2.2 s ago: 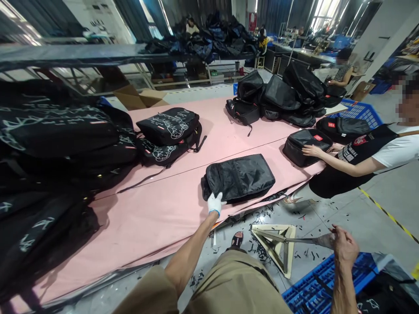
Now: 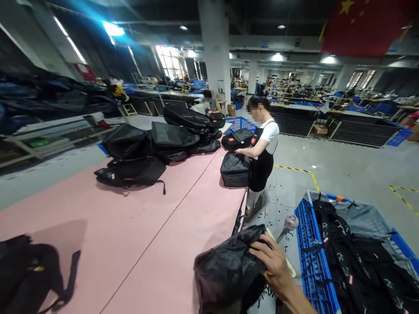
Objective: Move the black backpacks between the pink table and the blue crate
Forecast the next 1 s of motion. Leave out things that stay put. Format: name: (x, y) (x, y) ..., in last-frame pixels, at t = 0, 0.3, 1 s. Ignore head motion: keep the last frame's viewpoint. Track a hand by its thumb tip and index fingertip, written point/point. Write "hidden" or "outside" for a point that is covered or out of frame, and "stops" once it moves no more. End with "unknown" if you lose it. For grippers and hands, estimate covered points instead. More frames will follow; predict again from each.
black backpack: (229, 272) (267, 266) (296, 236)
right hand: (260, 257)/(248, 251) (300, 263)/(291, 255) (317, 227)/(316, 240)

